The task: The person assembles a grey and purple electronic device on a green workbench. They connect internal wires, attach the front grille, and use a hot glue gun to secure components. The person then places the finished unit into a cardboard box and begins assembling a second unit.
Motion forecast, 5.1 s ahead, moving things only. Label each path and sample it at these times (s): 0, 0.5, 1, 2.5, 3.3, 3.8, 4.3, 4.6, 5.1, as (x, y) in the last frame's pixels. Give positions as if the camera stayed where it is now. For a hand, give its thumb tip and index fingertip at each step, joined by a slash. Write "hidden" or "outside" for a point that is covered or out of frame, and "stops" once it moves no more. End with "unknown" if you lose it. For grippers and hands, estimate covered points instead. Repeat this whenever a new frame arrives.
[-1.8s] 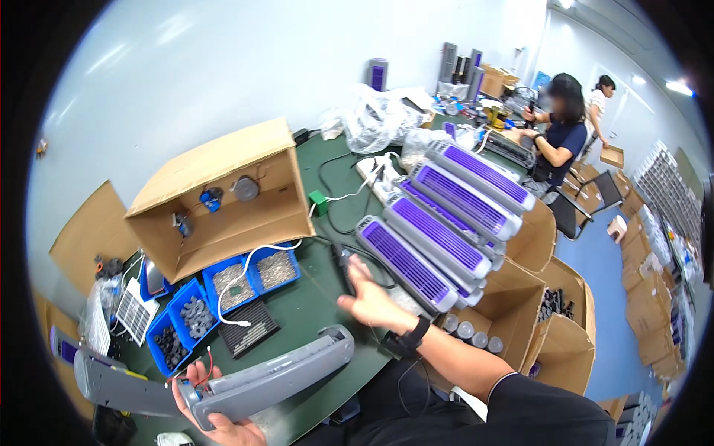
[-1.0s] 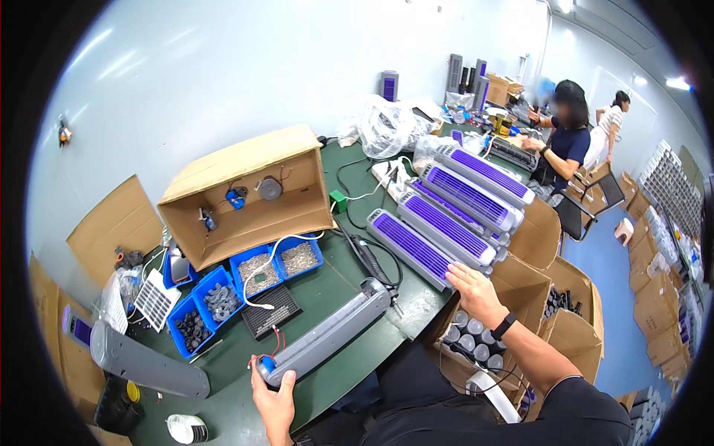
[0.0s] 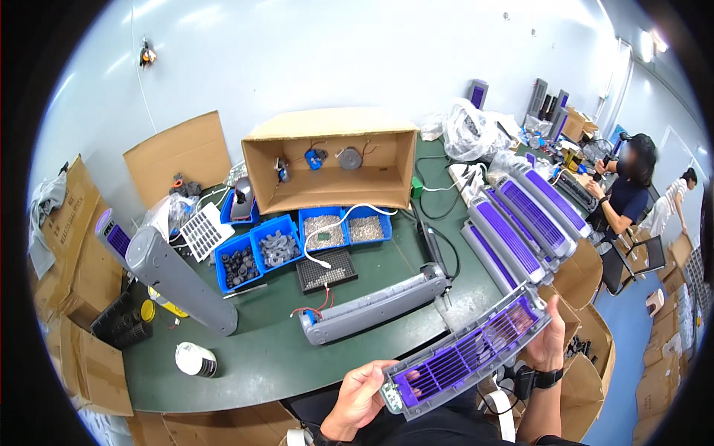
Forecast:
grey and purple front grille: (469, 355) (491, 336) (396, 208) (440, 272) (442, 281) (432, 277) (429, 293) (427, 293) (427, 301)
left hand: (376, 369)/(402, 363) (400, 362)/(421, 360) (302, 332)/(283, 315) (337, 345)/(335, 330) (310, 364)/(309, 355) (330, 361)/(333, 360) (349, 351)/(353, 357) (354, 352)/(355, 360) (354, 353)/(352, 363)
right hand: (561, 294)/(523, 295) (416, 409)/(416, 344) (354, 286)/(365, 237) (368, 348)/(377, 274) (365, 355)/(376, 281) (368, 358)/(366, 281) (378, 361)/(371, 282) (376, 365)/(367, 284) (366, 375)/(358, 298)

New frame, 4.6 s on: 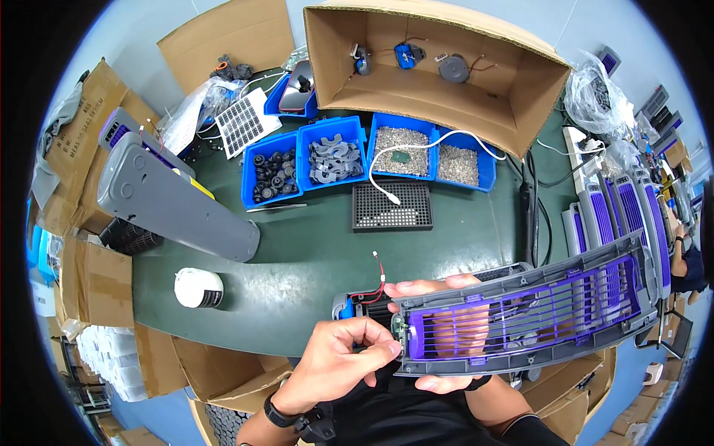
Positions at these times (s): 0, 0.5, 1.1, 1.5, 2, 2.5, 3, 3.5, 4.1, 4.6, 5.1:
grey and purple front grille: (527, 318) (524, 334) (524, 325) (521, 334) (522, 325) stops
left hand: (395, 343)/(391, 349) (395, 344)/(386, 352) (394, 332)/(392, 343) (401, 323)/(391, 347) (389, 349)/(389, 342) (391, 346)/(376, 336) (389, 345)/(379, 327) (376, 328)/(362, 315) (376, 282)/(385, 284) (359, 290)/(378, 276) (365, 297)/(371, 304)
right hand: (418, 388)/(452, 272) (401, 392)/(434, 294) (409, 390)/(451, 285) (405, 391)/(443, 294) (411, 392)/(448, 289) (412, 393)/(449, 290) (416, 396)/(451, 286) (413, 391)/(453, 280) (409, 378)/(460, 276) (407, 375)/(456, 274) (403, 376)/(448, 274)

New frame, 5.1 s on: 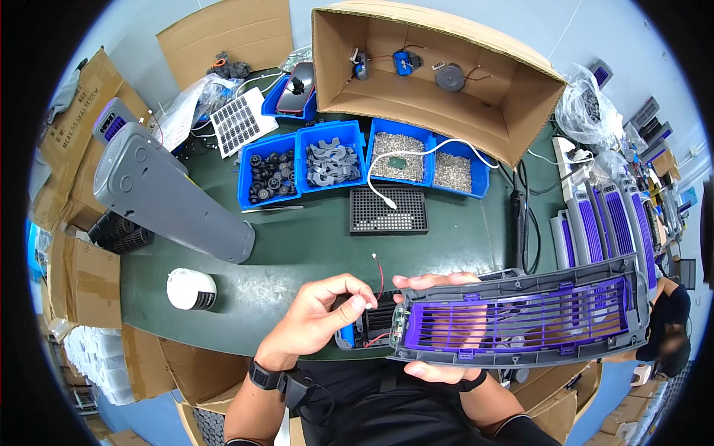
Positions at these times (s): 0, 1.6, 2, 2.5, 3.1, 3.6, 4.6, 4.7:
grey and purple front grille: (520, 320) (512, 344) (512, 337) (511, 329) (506, 293) (428, 195) (494, 263) (494, 263)
left hand: (365, 299)/(370, 305) (371, 255)/(380, 263) (345, 260)/(357, 263) (369, 300)/(365, 296) (352, 302)/(349, 302) (332, 291)/(334, 295) (366, 311)/(362, 308) (365, 311)/(362, 309)
right hand: (406, 375)/(449, 276) (388, 371)/(434, 287) (390, 370)/(434, 284) (387, 371)/(426, 281) (378, 350)/(415, 266) (364, 276)/(386, 225) (398, 355)/(403, 258) (398, 356)/(403, 258)

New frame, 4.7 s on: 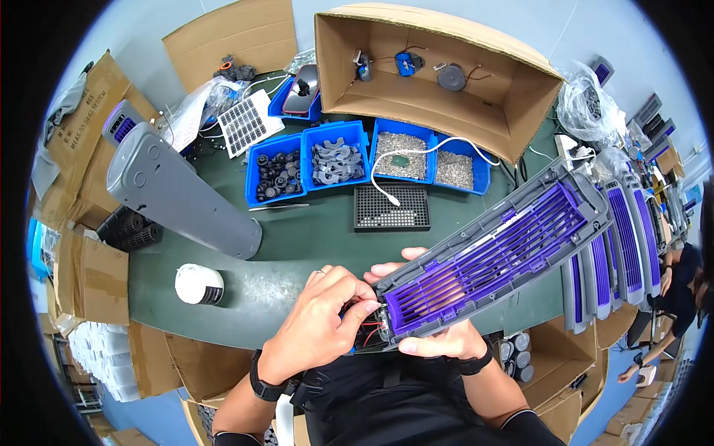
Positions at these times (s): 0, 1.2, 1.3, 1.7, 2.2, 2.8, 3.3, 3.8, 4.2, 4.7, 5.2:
grey and purple front grille: (493, 256) (489, 259) (489, 262) (492, 270) (509, 338) (414, 227) (414, 302) (408, 287) (408, 282) (413, 279) (403, 281)
white USB cable: (424, 153) (424, 153) (424, 153) (424, 153) (424, 153) (424, 153) (424, 153) (433, 148) (472, 174) (490, 199) (498, 205)
left hand: (368, 305)/(365, 302) (363, 311)/(371, 309) (366, 307)/(371, 306) (369, 306)/(368, 303) (422, 361)/(447, 325) (371, 294)/(355, 258) (412, 320)/(409, 297) (411, 300)/(409, 279) (410, 301)/(409, 277) (409, 297)/(408, 272) (412, 295)/(410, 275)
right hand: (399, 347)/(405, 252) (408, 350)/(409, 253) (410, 348)/(411, 251) (410, 349)/(418, 252) (423, 340)/(414, 281) (400, 288)/(409, 229) (526, 299)/(532, 280) (396, 207)/(388, 204) (480, 244)/(474, 239) (494, 271)/(496, 274) (493, 276)/(503, 268)

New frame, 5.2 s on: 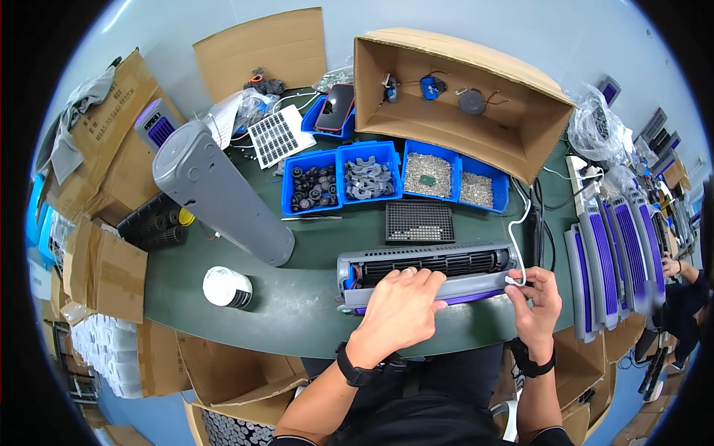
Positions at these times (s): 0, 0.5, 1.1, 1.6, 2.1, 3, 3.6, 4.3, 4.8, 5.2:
grey fan body with rotor and battery: (430, 265) (430, 265) (430, 265) (430, 265) (430, 265) (430, 265) (430, 265) (430, 265) (430, 265) (455, 259)
grey and purple front grille: (430, 290) (430, 291) (434, 291) (434, 303) (430, 314) (428, 317) (428, 317) (430, 311) (462, 304) (498, 299)
white USB cable: (515, 222) (516, 226) (451, 171) stops
left hand: (438, 303)/(437, 285) (438, 303)/(437, 285) (436, 308)/(435, 287) (434, 318)/(435, 298) (441, 327)/(437, 306) (446, 331)/(440, 309) (447, 330)/(440, 308) (447, 328)/(440, 303) (450, 318)/(445, 282) (450, 321)/(458, 269)
right hand: (511, 286)/(519, 279) (515, 285)/(513, 281) (512, 262)/(518, 251) (496, 298)/(502, 295) (498, 308)/(504, 306) (498, 313)/(495, 304) (499, 312)/(495, 303) (494, 306)/(491, 297) (466, 351)/(455, 315) (458, 338)/(452, 315)

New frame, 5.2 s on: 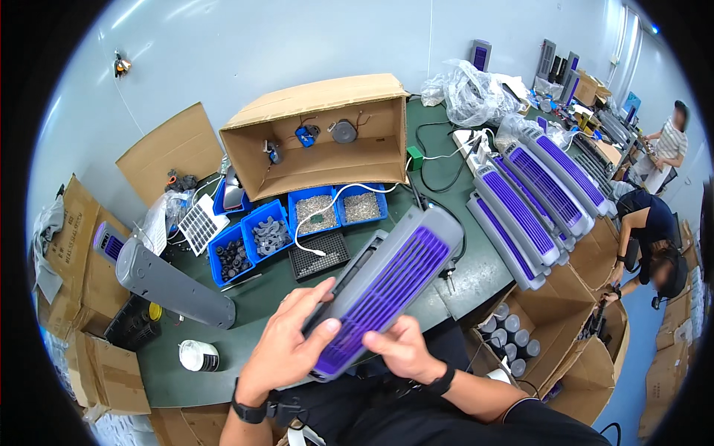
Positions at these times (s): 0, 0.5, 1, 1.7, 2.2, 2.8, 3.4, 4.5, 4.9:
grey fan body with rotor and battery: (351, 273) (382, 325) (397, 329) (427, 333) (427, 335) (442, 259) (378, 282) (305, 326) (305, 326)
grey and purple front grille: (385, 292) (435, 309) (445, 309) (495, 290) (493, 292) (542, 156) (376, 143) (289, 222) (314, 261)
left hand: (338, 324)/(331, 281) (416, 344)/(416, 295) (434, 348)/(431, 283) (409, 366)/(447, 306) (410, 370)/(454, 312) (455, 305)/(424, 220) (250, 309)/(254, 274) (286, 314)/(237, 241) (289, 359)/(236, 265)
right hand: (367, 337)/(355, 320) (458, 335)/(419, 323) (474, 323)/(424, 309) (517, 270)/(477, 265) (519, 271)/(476, 265) (582, 141)/(557, 128) (419, 97)/(386, 115) (312, 296)/(286, 250) (324, 297)/(261, 227)

